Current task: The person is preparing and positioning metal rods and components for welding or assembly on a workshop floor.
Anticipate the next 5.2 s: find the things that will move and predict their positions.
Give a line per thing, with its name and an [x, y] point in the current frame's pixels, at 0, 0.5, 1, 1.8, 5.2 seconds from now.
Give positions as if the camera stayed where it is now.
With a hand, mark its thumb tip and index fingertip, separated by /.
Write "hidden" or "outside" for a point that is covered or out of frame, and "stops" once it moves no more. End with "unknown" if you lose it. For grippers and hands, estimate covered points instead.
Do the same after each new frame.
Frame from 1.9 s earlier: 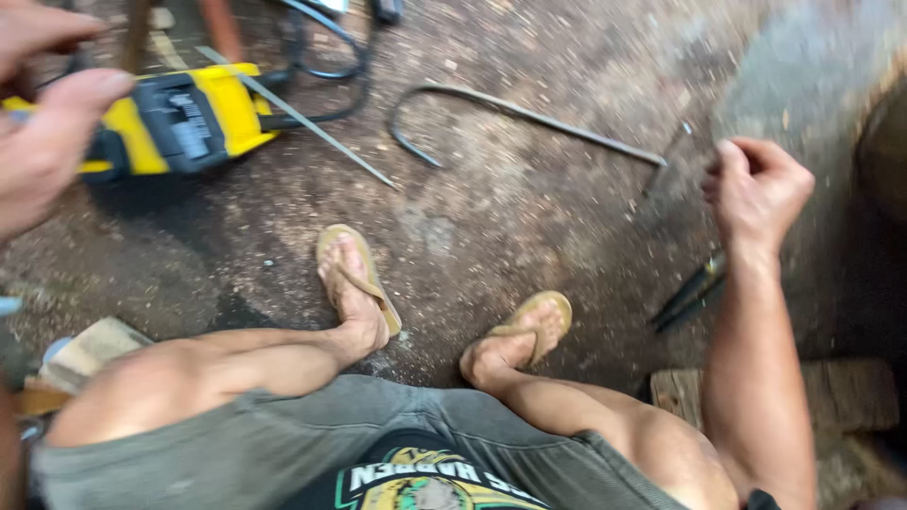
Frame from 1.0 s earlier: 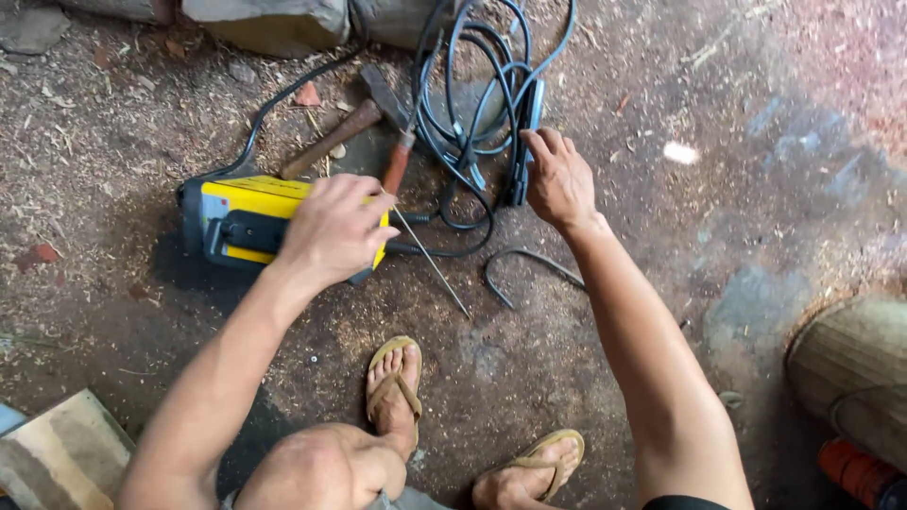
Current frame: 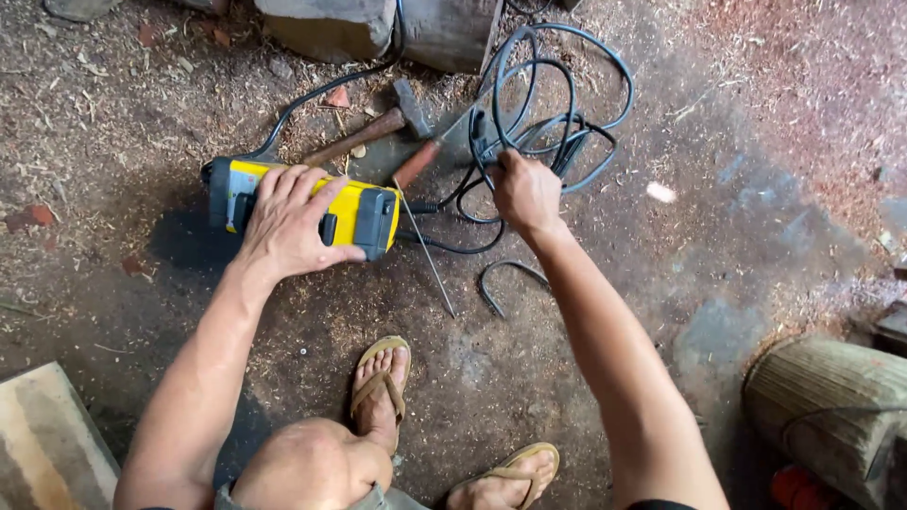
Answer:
yellow welding machine: [300, 210] [304, 220] [235, 205] [361, 202] [361, 202]
metal ground clamp: [496, 159] [473, 163] [456, 151] [459, 158] hidden
black ground cable: [546, 92] [543, 99] [530, 101] [538, 108] [654, 333]
left hand: [358, 255]/[340, 179] [314, 254]/[337, 213] [243, 248]/[258, 193] [450, 215]/[422, 166] [546, 277]/[541, 265]
right hand: [493, 165]/[500, 165] [493, 157]/[511, 176] [476, 166]/[478, 161] [470, 181]/[489, 177] unknown

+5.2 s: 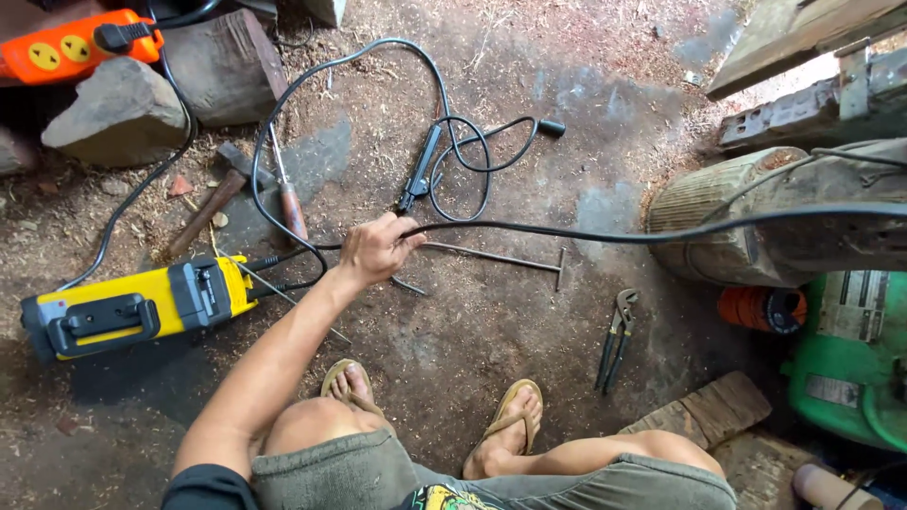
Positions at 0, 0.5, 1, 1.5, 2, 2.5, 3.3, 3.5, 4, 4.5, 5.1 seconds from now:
metal ground clamp: hidden hidden hidden [388, 198] [437, 203] [480, 174] [519, 209] [502, 185] [498, 227] [456, 257] [375, 212]
black ground cable: [524, 228] [447, 223] [337, 216] [262, 44] [319, 50] [451, 32] [445, 51] [425, 52] [406, 120] [325, 155] [264, 149]
black rubber handle sleeve: [551, 129] [551, 129] [563, 110] [571, 97] [556, 233] [555, 219] [546, 232] [541, 224] [523, 226] hidden hidden
short metal rod: [560, 269] [560, 269] [560, 269] [560, 269] [560, 269] [560, 269] [560, 269] [560, 269] [560, 269] [560, 269] [563, 241]

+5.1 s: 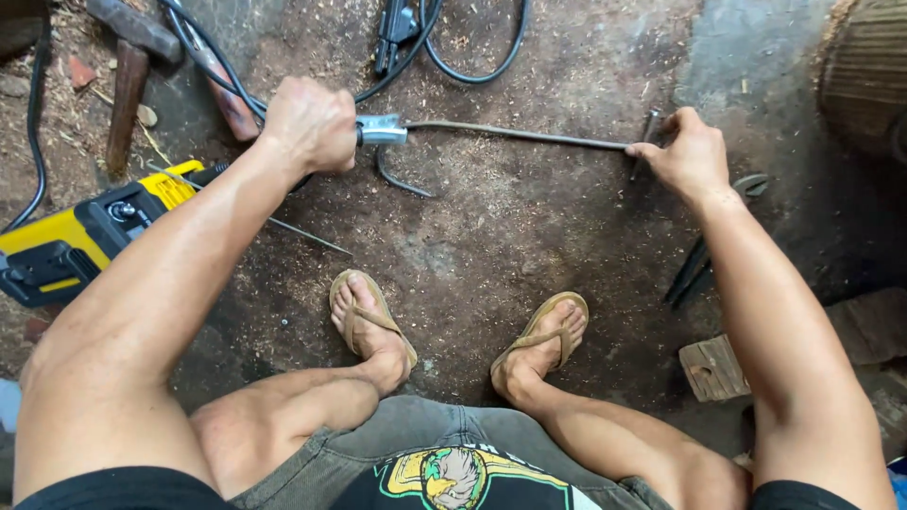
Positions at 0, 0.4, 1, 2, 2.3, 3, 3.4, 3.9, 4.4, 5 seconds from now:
metal ground clamp: [377, 130] [422, 122] [433, 124] [416, 55] [416, 41] [449, 82] stops
black ground cable: [220, 64] [287, 50] [303, 59] [385, 96] [389, 91] [409, 95] [464, 58] [443, 58] [442, 66] [422, 66]
long hooked metal rod: [489, 130] [502, 131] [520, 130] [546, 122] [551, 122] [551, 108] [543, 107] [551, 101] [547, 106] [554, 99]
short metal rod: [645, 142] [646, 139] [665, 133] [704, 140] [708, 138] [703, 126] [695, 120] stops
left hand: [333, 134]/[322, 121] [388, 98]/[372, 90] [404, 112]/[394, 84] [448, 84]/[435, 44] [440, 91]/[441, 52] [451, 128]/[450, 123] [471, 81]/[438, 38] [427, 86]/[430, 41] [430, 96]/[434, 47] [409, 86]/[410, 66]
right hand: [628, 151]/[670, 129] [624, 150]/[656, 137] [627, 145]/[652, 138] [627, 136]/[651, 133] [629, 137]/[655, 135] [641, 126]/[647, 126] [633, 140]/[638, 139] [638, 132]/[640, 131] [638, 134]/[641, 129] [644, 125]/[642, 130]

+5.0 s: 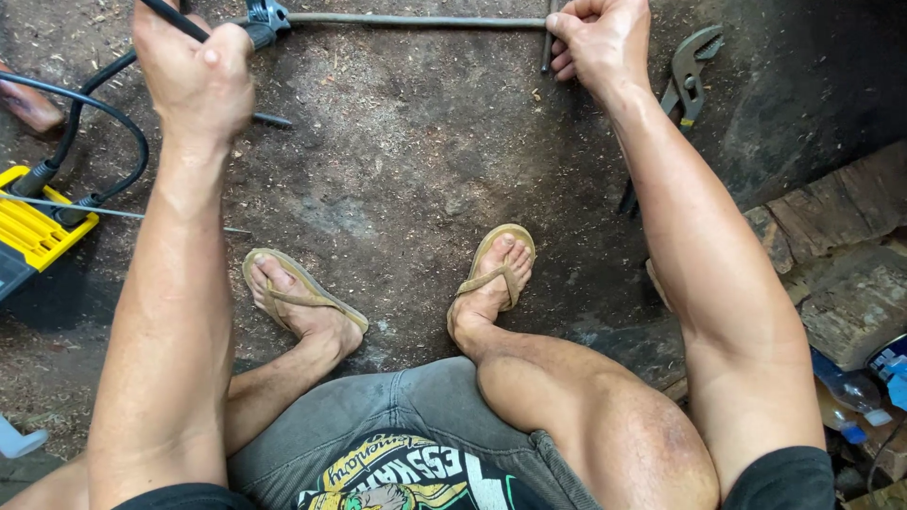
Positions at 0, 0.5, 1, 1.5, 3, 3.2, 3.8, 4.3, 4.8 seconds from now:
black ground cable: [177, 20] [179, 22] [133, 45] [128, 40] [171, 20] stops
long hooked metal rod: [390, 20] [381, 18] [379, 27] [381, 26] [377, 25] [384, 28] [375, 28] stops
short metal rod: [548, 31] [545, 38] [540, 40] [541, 40] [549, 37] [548, 40] [541, 46] stops
left hand: [214, 37]/[204, 8] [214, 67]/[155, 2] [174, 71]/[174, 58] [180, 75]/[180, 55] [504, 28]/[490, 30] [505, 28]/[490, 36] [496, 27]/[482, 29] [486, 14]/[486, 42] [485, 16]/[485, 41]
right hand: [555, 14]/[555, 22] [566, 14]/[563, 26] [542, 27]/[546, 33] [542, 28]/[548, 35] [548, 20]/[553, 30] [548, 25]/[554, 35] [555, 29]/[556, 37] [548, 35]/[550, 45] [546, 37]/[548, 43]

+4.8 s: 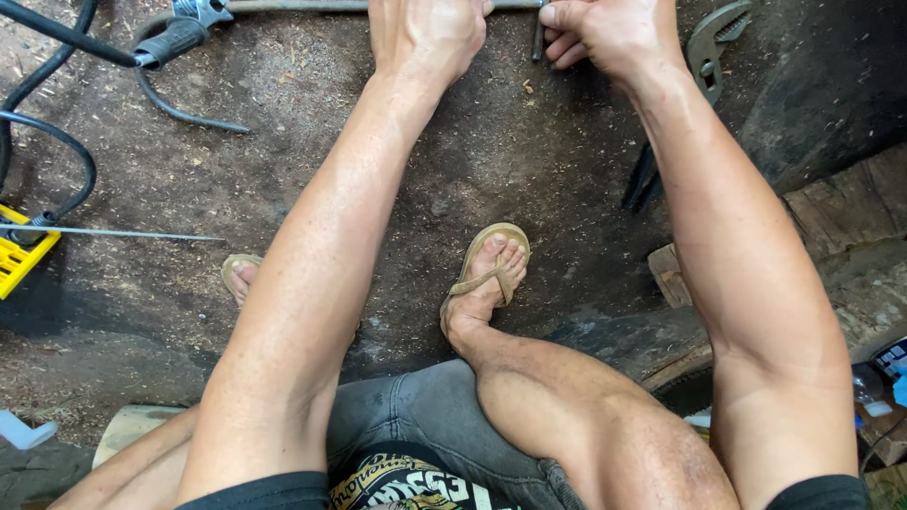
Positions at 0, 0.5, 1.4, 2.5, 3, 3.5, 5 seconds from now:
long hooked metal rod: [337, 6] [343, 10] [353, 1] [348, 4] [334, 24] [314, 25] [308, 16]
short metal rod: [539, 27] [541, 29] [544, 28] [545, 19] [539, 26] [508, 34] [503, 9]
left hand: outside/[474, 17] outside/[477, 15] outside/[478, 6] [325, 106]/[303, 123] [158, 102]/[141, 98] [134, 95]/[123, 96] [449, 2]/[434, 1]
right hand: [547, 7]/[550, 14] [548, 2]/[549, 15] [557, 4]/[558, 16] outside/[556, 0] [540, 10]/[546, 17] [510, 14]/[517, 27] [493, 28]/[508, 32]

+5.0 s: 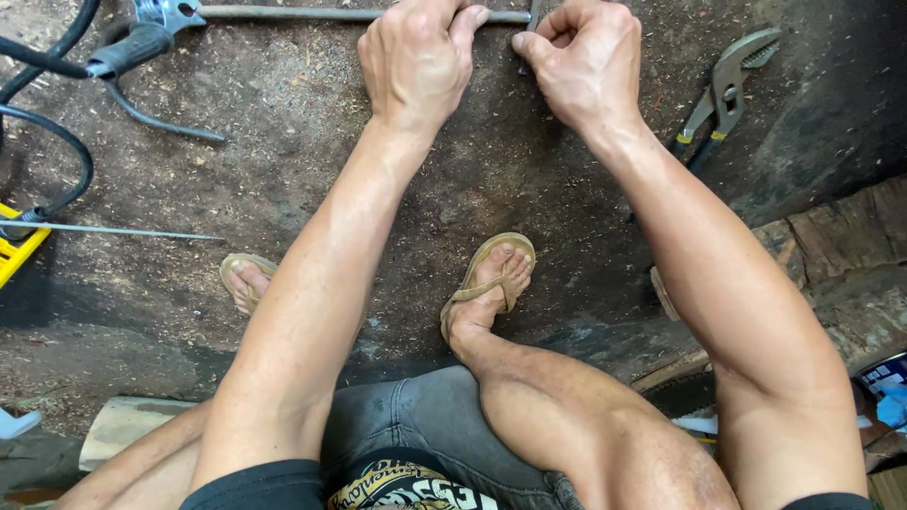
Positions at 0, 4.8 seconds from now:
short metal rod: [534, 14] [533, 43]
black-handled groove-joint pliers: [716, 111] [574, 91]
right hand: [523, 33]/[538, 38] [561, 172]/[598, 112]

